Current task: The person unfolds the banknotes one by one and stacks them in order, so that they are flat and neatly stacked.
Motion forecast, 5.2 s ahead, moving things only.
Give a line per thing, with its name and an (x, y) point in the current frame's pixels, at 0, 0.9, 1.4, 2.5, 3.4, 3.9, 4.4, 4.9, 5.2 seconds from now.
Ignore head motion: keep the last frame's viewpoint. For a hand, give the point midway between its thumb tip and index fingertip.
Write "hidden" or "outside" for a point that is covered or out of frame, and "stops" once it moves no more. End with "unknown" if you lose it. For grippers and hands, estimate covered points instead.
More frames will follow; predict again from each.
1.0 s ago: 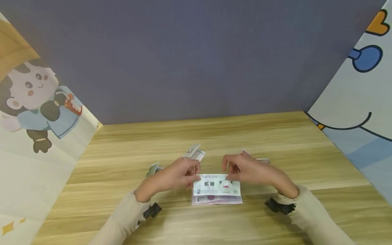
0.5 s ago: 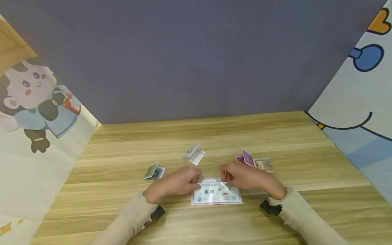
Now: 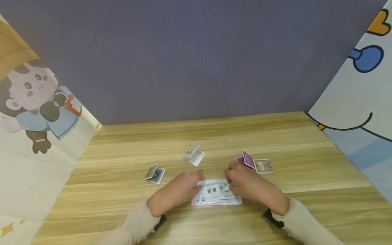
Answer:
off-white 1-yuan play banknote: (194, 156) (194, 156) (194, 156) (194, 156) (194, 157) (197, 158) (192, 164) (195, 167) (197, 162)
left hand: (203, 187) (209, 207) (210, 206) (208, 199) (192, 151) (198, 168) (191, 161) (193, 166) (196, 160)
right hand: (234, 188) (224, 203) (226, 202) (227, 192) (201, 154) (203, 163) (200, 167) (199, 162) (200, 158)

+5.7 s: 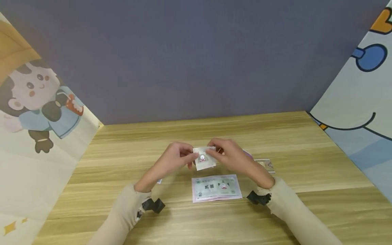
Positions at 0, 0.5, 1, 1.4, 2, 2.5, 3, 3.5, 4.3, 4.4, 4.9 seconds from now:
off-white 1-yuan play banknote: (204, 158) (216, 179) (210, 185) (212, 177) (214, 167) (217, 180) (217, 187) stops
left hand: (199, 161) (207, 167) (219, 164) (211, 158) (203, 159) (203, 177) (205, 184) (206, 185) (204, 187) stops
right hand: (208, 154) (221, 172) (215, 174) (218, 166) (231, 161) (231, 175) (233, 181) (232, 181) (231, 180) (231, 180) (240, 178)

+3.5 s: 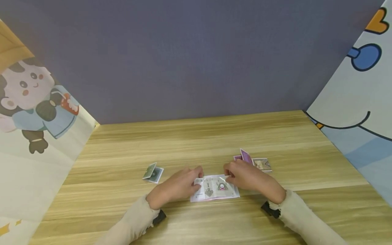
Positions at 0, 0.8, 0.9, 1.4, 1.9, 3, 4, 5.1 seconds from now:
magenta play banknote: (244, 157) (244, 157) (244, 157) (244, 157) (248, 161) (242, 162) (232, 157) (209, 168)
left hand: (203, 184) (202, 186) (202, 186) (201, 187) (215, 175) (242, 178) (230, 149) (207, 168)
right hand: (230, 181) (228, 180) (229, 180) (238, 177) (247, 156) (245, 160) (238, 156) (217, 160)

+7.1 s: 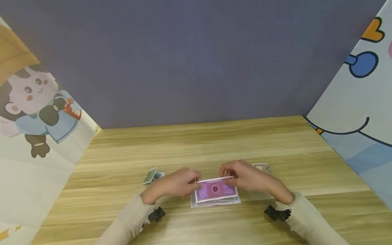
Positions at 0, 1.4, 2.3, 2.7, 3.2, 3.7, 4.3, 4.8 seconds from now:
dark green play banknote: (153, 177) (153, 177) (153, 177) (153, 177) (153, 177) (153, 177) (152, 178) (154, 185)
left hand: (201, 190) (205, 189) (212, 197) (208, 195) (170, 170) (148, 163) (155, 178) (154, 183)
right hand: (225, 183) (223, 189) (222, 197) (220, 195) (197, 184) (162, 171) (155, 178) (161, 184)

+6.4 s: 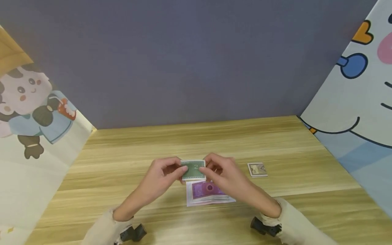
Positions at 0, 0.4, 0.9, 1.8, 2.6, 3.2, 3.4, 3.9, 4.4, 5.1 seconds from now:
dark green play banknote: (193, 170) (203, 173) (200, 171) (210, 177) (208, 184) (211, 188) stops
left hand: (188, 172) (199, 176) (197, 174) (198, 165) (198, 184) (202, 186) (201, 188) (200, 188) (200, 191) (203, 195)
right hand: (202, 171) (212, 173) (208, 176) (222, 176) (228, 182) (229, 186) (228, 187) (227, 189) (224, 185) (225, 186)

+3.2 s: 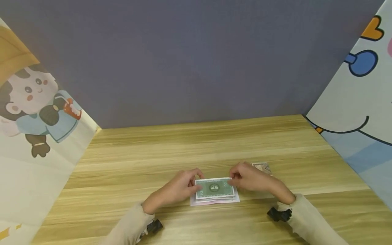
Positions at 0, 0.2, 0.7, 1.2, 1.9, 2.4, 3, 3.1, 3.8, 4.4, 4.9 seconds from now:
left hand: (205, 186) (204, 187) (203, 188) (203, 191) (206, 195) (205, 195) (209, 188) (210, 185) (247, 180) (264, 197) (262, 201)
right hand: (233, 186) (232, 187) (231, 189) (228, 185) (229, 186) (229, 185) (237, 176) (241, 171) (266, 160) (260, 166) (261, 169)

